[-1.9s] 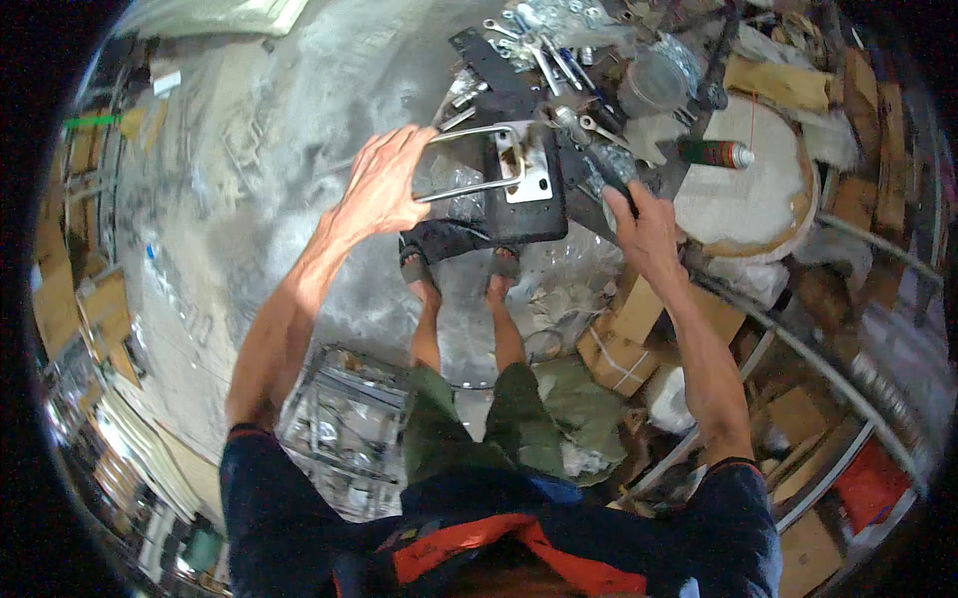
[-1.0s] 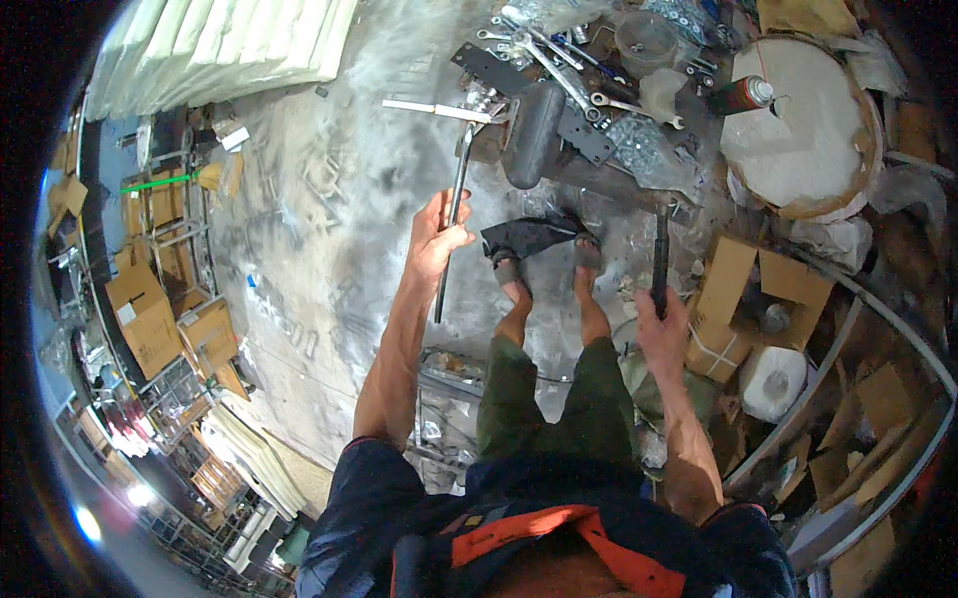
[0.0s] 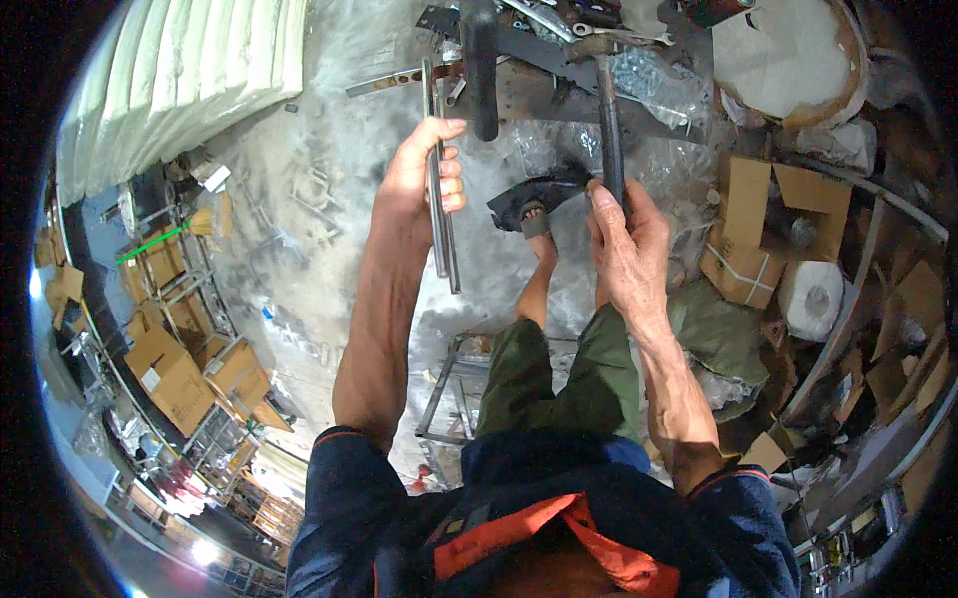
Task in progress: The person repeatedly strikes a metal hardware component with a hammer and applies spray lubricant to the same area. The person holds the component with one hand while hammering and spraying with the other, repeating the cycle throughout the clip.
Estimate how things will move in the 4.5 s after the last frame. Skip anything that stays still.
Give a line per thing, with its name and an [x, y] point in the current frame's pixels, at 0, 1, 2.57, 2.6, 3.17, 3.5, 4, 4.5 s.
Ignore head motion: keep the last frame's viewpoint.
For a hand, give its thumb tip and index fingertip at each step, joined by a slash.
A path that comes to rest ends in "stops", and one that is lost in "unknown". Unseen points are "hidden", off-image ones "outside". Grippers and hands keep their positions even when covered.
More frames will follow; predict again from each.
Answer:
black padded headrest with metal prongs: [452, 75] [486, 68] [520, 65] [524, 62] [530, 73] [558, 86] [563, 84] [555, 71]
claw hammer with black handle: [609, 120] [568, 94] [671, 102] [638, 109] [670, 55] [634, 75] [636, 85] [668, 49]
left hand: [452, 119]/[453, 148] [494, 176]/[435, 143] [494, 164]/[452, 115] [496, 166]/[453, 116] [474, 158]/[448, 100] [456, 149]/[454, 82] [455, 139]/[463, 78] [442, 130]/[457, 65]
right hand: [597, 187]/[589, 191] [583, 140]/[603, 152] [642, 150]/[655, 158] [641, 156]/[654, 162] [668, 110]/[682, 122] [661, 113]/[681, 115] [663, 110]/[678, 107] [667, 91]/[682, 87]

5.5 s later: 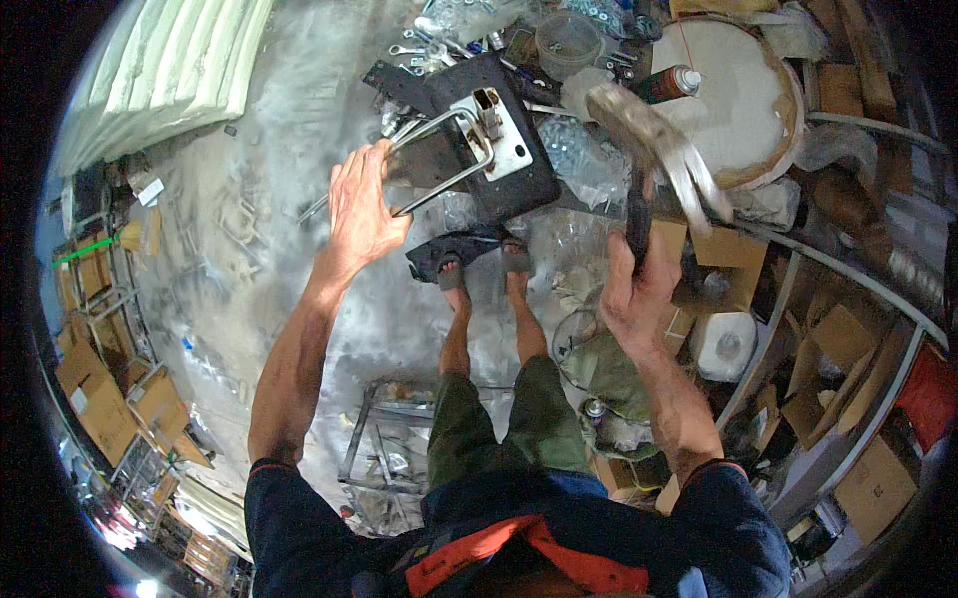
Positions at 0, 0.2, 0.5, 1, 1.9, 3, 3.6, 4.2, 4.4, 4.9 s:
black padded headrest with metal prongs: [482, 138] [489, 135] [498, 138] [492, 127] [480, 132] [431, 170] [427, 236] [427, 245] [424, 249] [395, 254]
claw hammer with black handle: [641, 194] [571, 185] [577, 190] [566, 183] [580, 178] [561, 127] [573, 153] stops
green spray lubricant can with red straw: [666, 85] [666, 85] [666, 85] [666, 85] [666, 85] [666, 85] [685, 90] [682, 161] [592, 268] [499, 303]
left hand: [395, 208]/[390, 145] [399, 206]/[396, 140] [415, 207]/[409, 142] [419, 207]/[405, 140] [408, 215]/[395, 152] [416, 262]/[426, 267] [394, 248]/[437, 281] [389, 247]/[431, 267] [388, 252]/[431, 260] [358, 271]/[416, 302]
right hand: [612, 238]/[619, 242] [594, 232]/[602, 235] [591, 232]/[606, 240] [583, 225]/[599, 230] [586, 226]/[607, 232] [570, 160]/[591, 139] [652, 69]/[699, 71] [691, 135]/[730, 106] [581, 245]/[604, 188] [477, 283]/[489, 234]

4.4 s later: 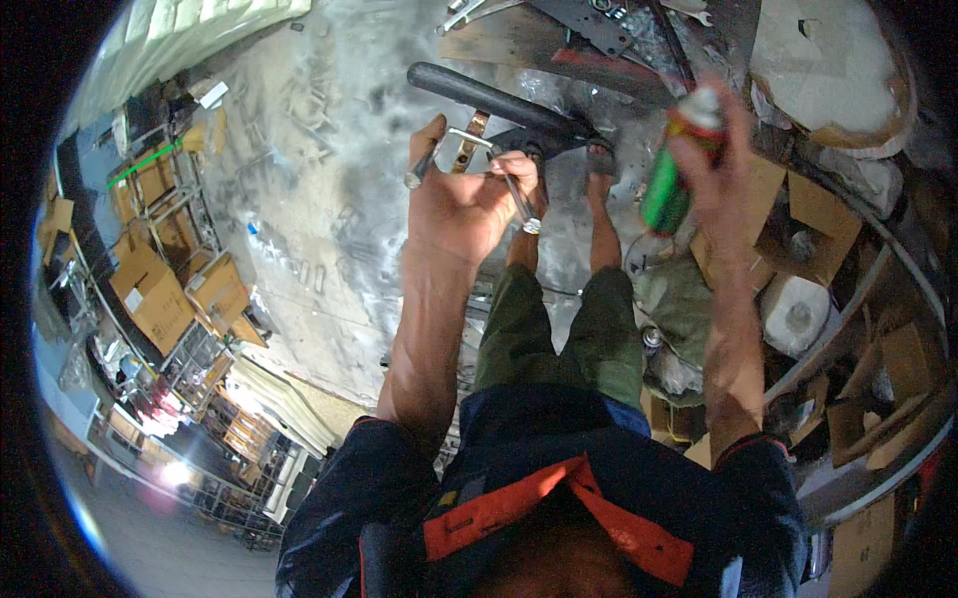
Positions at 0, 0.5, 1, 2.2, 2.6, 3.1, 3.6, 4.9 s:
black padded headrest with metal prongs: [481, 117] [443, 117] [404, 127] [400, 142] [390, 148] [377, 149] [380, 149] [416, 124]
green spray lubricant can with red straw: [681, 161] [558, 184] [485, 193] [468, 208] [480, 231] [463, 254] [455, 272] [409, 227]
left hand: [437, 117]/[489, 130] [398, 135]/[464, 173] [377, 160]/[443, 176] [363, 171]/[453, 182] [358, 176]/[432, 181] [350, 178]/[418, 181] [355, 181]/[431, 180] [467, 232]/[459, 195]
right hand: [671, 140]/[704, 80] [543, 164]/[562, 109] [488, 176]/[501, 128] [480, 180]/[493, 136] [500, 206]/[524, 165] [479, 228]/[514, 192] [471, 222]/[502, 185] [459, 213]/[462, 159]

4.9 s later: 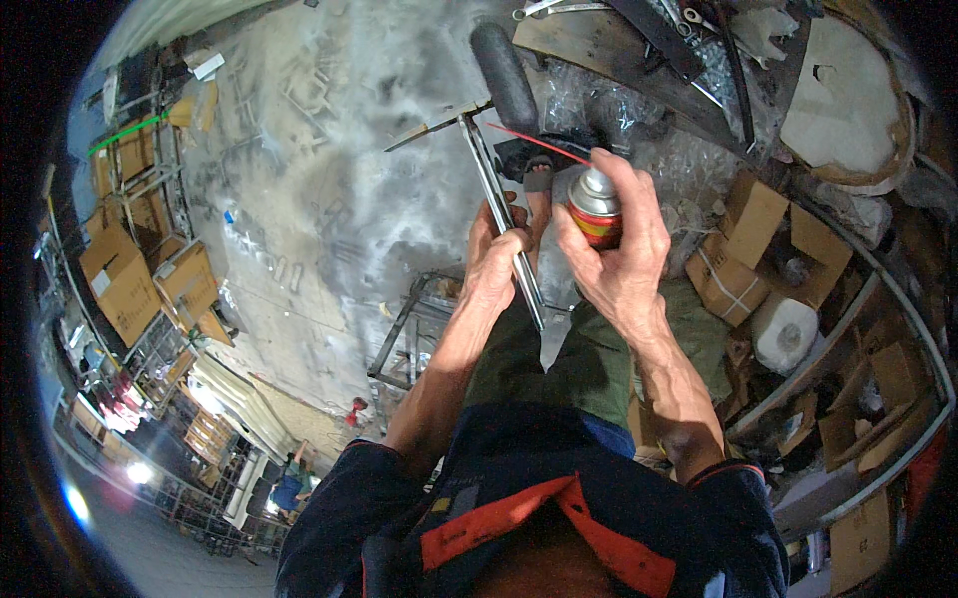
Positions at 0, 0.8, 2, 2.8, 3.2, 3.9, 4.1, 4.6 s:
black padded headrest with metal prongs: [479, 111] [524, 108] [529, 111] [586, 117] [576, 121] [579, 121] [571, 130] [551, 133]
green spray lubricant can with red straw: [596, 217] [589, 193] [740, 221] [793, 238] [776, 235] [789, 239] [765, 228] [837, 198]
left hand: [524, 237]/[512, 196] [531, 217]/[479, 182] [479, 207]/[446, 159] [510, 200]/[500, 149] [472, 189]/[480, 133] [476, 189]/[495, 124] [477, 204]/[493, 140] [486, 226]/[463, 161]
right hand: [560, 212]/[594, 152] [560, 190]/[588, 126] [678, 204]/[721, 148] [731, 228]/[771, 176] [718, 228]/[749, 175] [722, 218]/[762, 172] [713, 217]/[740, 169] [778, 186]/[823, 149]

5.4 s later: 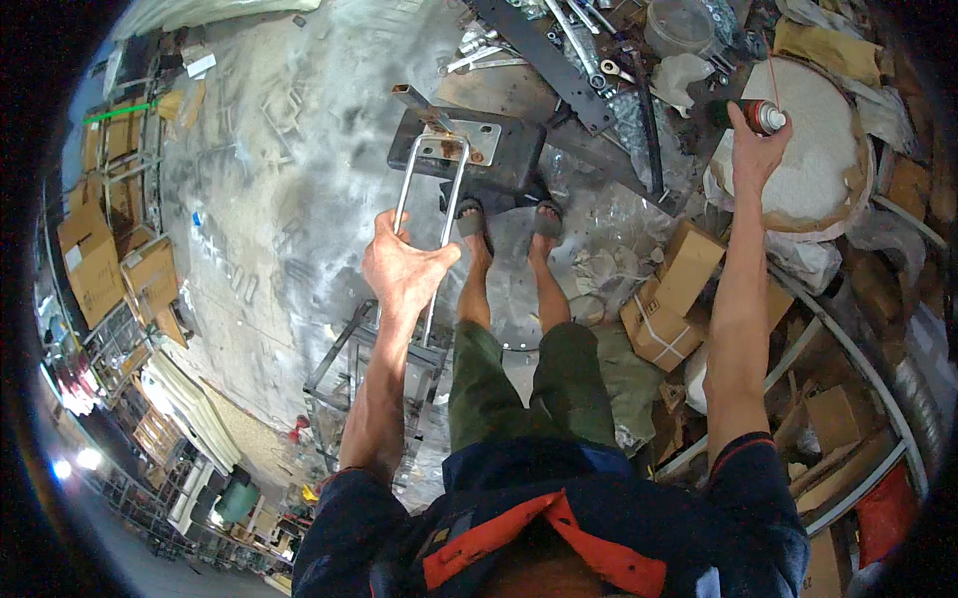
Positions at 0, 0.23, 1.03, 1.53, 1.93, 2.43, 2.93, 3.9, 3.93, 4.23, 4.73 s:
black padded headrest with metal prongs: [452, 147] [452, 143] [473, 137] [481, 200] [481, 211] [463, 152] [480, 103] [497, 102] [497, 102] [497, 95] [508, 91]
claw hammer with black handle: [648, 127] [648, 127] [648, 127] [648, 127] [648, 127] [658, 93] [577, 141] [577, 163] [589, 161] [608, 149] [592, 149]
left hand: [444, 247]/[400, 220] [451, 244]/[405, 219] [488, 240]/[437, 225] [481, 311]/[504, 272] [513, 333]/[532, 274] [485, 276]/[507, 211] [479, 226]/[518, 167] [467, 231]/[523, 176] [467, 229]/[523, 175] [469, 213]/[527, 162] [468, 219]/[537, 167]
right hand: [734, 105]/[784, 116] [732, 131]/[768, 152] [507, 212]/[510, 216] [503, 260]/[493, 260] [628, 153]/[644, 136] [661, 118]/[674, 110] [580, 203]/[600, 185] [593, 214]/[608, 212] [594, 215]/[609, 212] [609, 202]/[617, 201] [616, 195]/[629, 200]

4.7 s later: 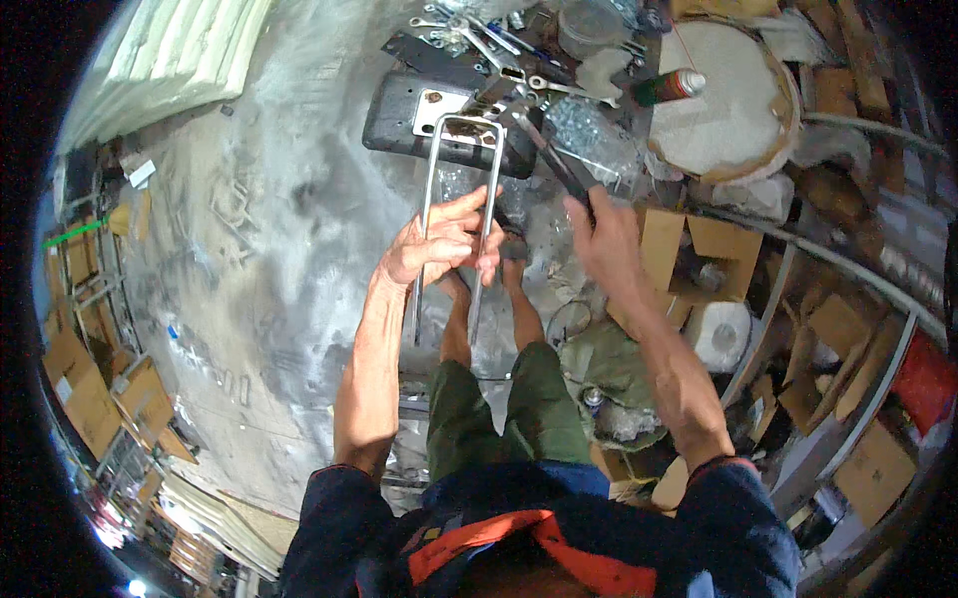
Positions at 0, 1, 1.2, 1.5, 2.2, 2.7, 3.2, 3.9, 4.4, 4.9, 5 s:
black padded headrest with metal prongs: [461, 126] [487, 130] [487, 133] [486, 125] [482, 122] [504, 128] [523, 135] [521, 134] [503, 121] [519, 92] [521, 94]
claw hammer with black handle: [551, 157] [631, 156] [617, 150] [634, 136] [597, 143] [651, 83] [604, 112] [634, 68] [632, 49] [623, 88] [614, 83]
left hand: [459, 252]/[504, 188] [469, 263]/[514, 202] [467, 266]/[512, 204] [464, 245]/[509, 186] [477, 250]/[523, 199] [468, 268]/[523, 212] [461, 270]/[528, 222] [463, 270]/[527, 225] [462, 245]/[520, 204] [501, 181]/[560, 154] [507, 175]/[564, 154]
right hand: [580, 192]/[592, 193] [607, 204]/[618, 216] [605, 197]/[619, 210] [613, 185]/[622, 198] [608, 179]/[622, 186] [653, 130]/[668, 143] [645, 132]/[652, 120] [636, 107]/[651, 103] [618, 97]/[635, 96] [589, 133]/[587, 144] [576, 128]/[571, 138]

